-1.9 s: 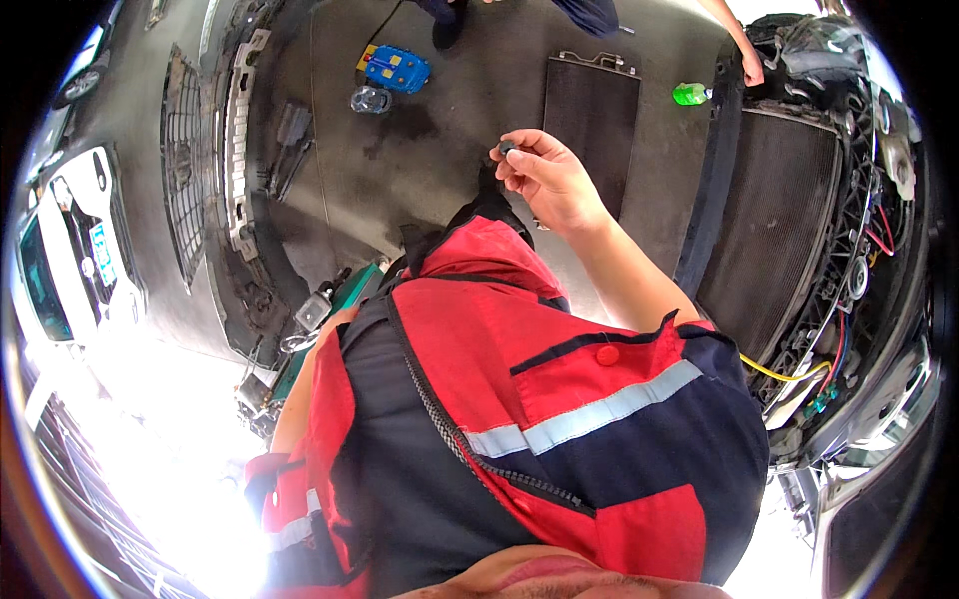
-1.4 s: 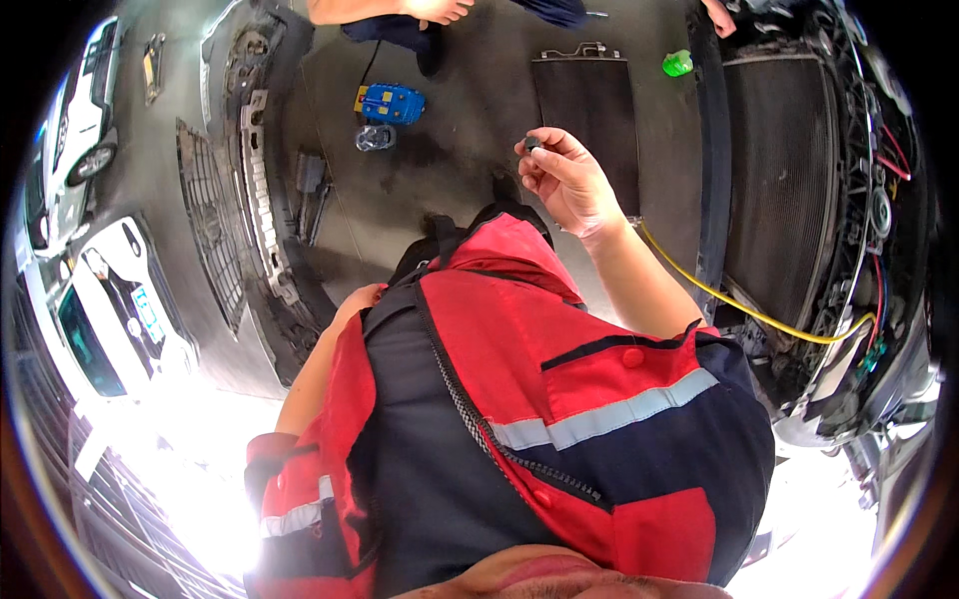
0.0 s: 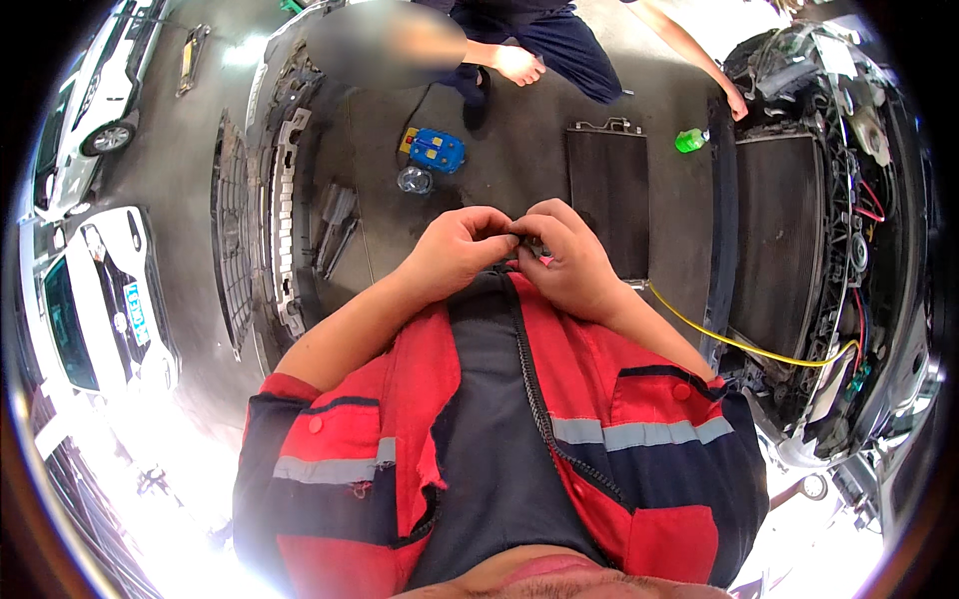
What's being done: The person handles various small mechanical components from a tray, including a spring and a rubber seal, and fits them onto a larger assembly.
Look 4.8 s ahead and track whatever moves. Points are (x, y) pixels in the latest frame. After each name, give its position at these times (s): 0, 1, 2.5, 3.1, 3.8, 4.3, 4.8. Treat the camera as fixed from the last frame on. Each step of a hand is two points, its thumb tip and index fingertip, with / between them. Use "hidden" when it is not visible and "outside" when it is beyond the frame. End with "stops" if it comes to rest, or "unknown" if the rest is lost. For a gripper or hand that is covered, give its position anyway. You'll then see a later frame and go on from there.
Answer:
small black cap: (526, 240) hidden (413, 404) (412, 409) hidden hidden hidden
left hand: (514, 240)/(519, 236) (497, 279)/(509, 272) (313, 474)/(313, 473) (307, 469)/(305, 467) (408, 454)/(423, 432) (357, 520)/(350, 507) outside
right hand: (523, 251)/(518, 229) (517, 305)/(520, 286) (418, 415)/(407, 394) (412, 419)/(406, 398) (452, 401)/(450, 390) (494, 316)/(500, 306) (490, 307)/(495, 298)

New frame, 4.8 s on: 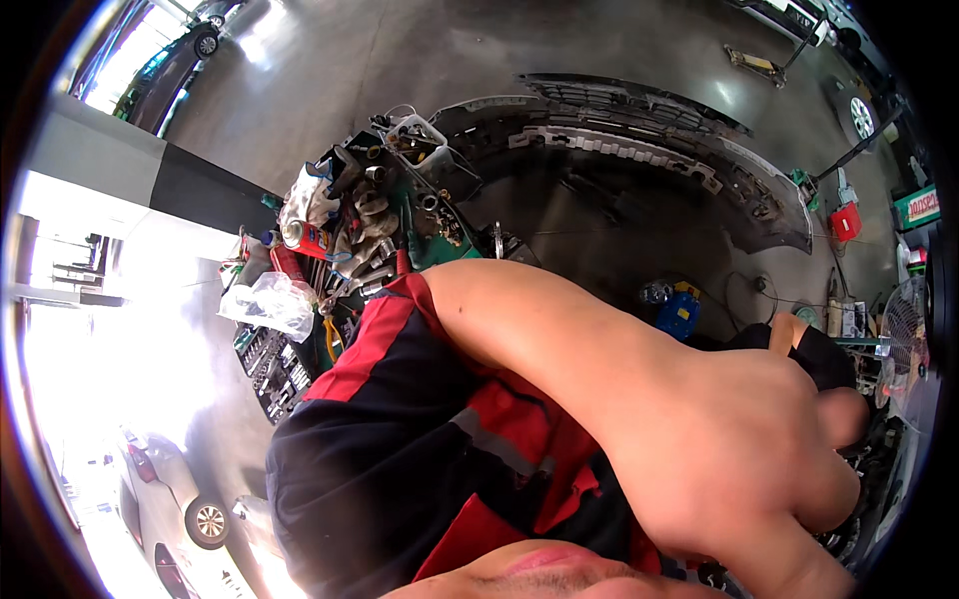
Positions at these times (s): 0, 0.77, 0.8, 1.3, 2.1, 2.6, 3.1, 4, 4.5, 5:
left hand: (728, 571)/(792, 586) (679, 570)/outside (675, 571)/outside (676, 574)/outside (712, 565)/outside (633, 564)/outside (599, 569)/outside (478, 349)/(488, 351) (537, 360)/(547, 360) (563, 354)/(576, 354)
right hand: (626, 400)/(625, 400) (625, 400)/(623, 399) (625, 400)/(623, 399) (623, 396)/(620, 394) (627, 401)/(623, 398) (627, 404)/(624, 404) (622, 404)/(622, 405) (610, 431)/(606, 439) (571, 448)/(568, 453) (601, 445)/(595, 449)

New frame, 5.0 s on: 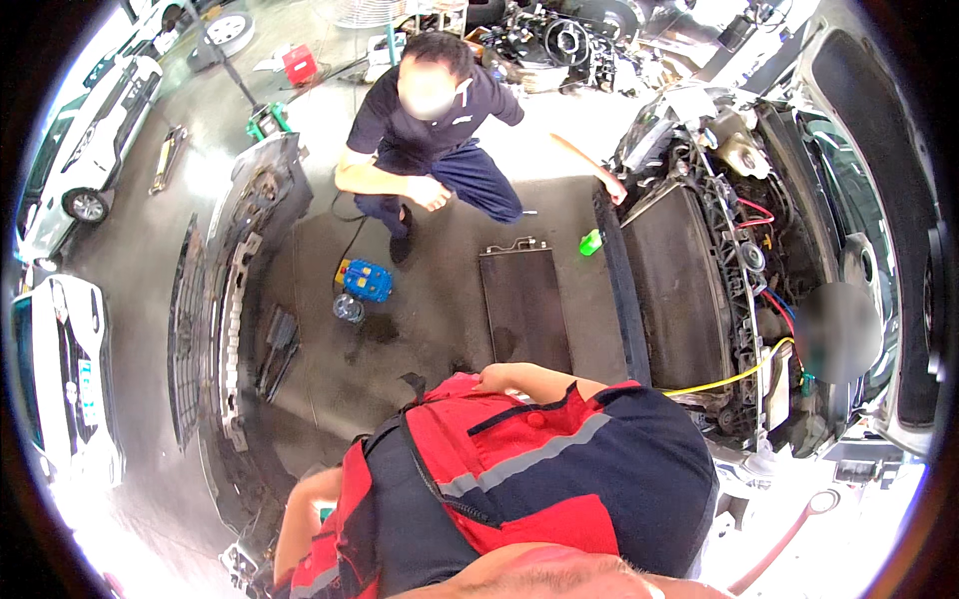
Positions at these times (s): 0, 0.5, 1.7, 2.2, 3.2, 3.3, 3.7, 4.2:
left hand: (361, 479)/(366, 459) (390, 477)/(399, 449) (487, 529)/(484, 525) (363, 511)/(360, 499) (281, 439)/(280, 430) (257, 423)/(257, 415) (209, 357)/(210, 346) (205, 269)/(209, 266)
right hand: (471, 394)/(482, 391) (503, 378)/(507, 374) (420, 395)/(422, 389) (540, 383)/(547, 376) (429, 307)/(437, 309) (426, 310)/(433, 312) (355, 306)/(363, 311) (351, 244)/(358, 248)

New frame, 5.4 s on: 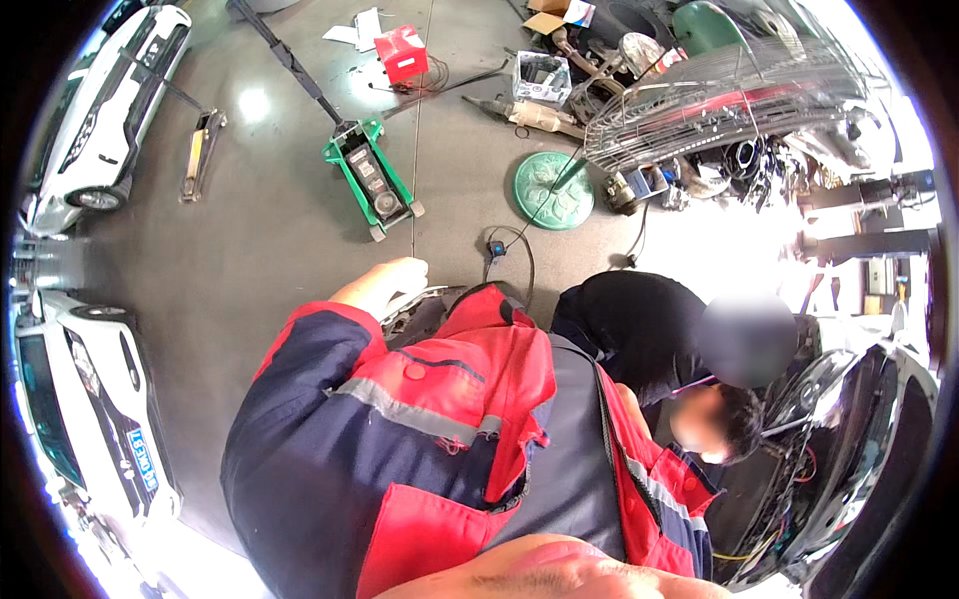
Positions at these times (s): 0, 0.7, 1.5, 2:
left hand: (420, 282)/(418, 280) (433, 164)/(435, 165) (404, 51)/(403, 55) (333, 59)/(330, 67)
right hand: (606, 387)/(603, 389) (583, 280)/(580, 286) (532, 165)/(530, 174) (554, 24)/(557, 28)

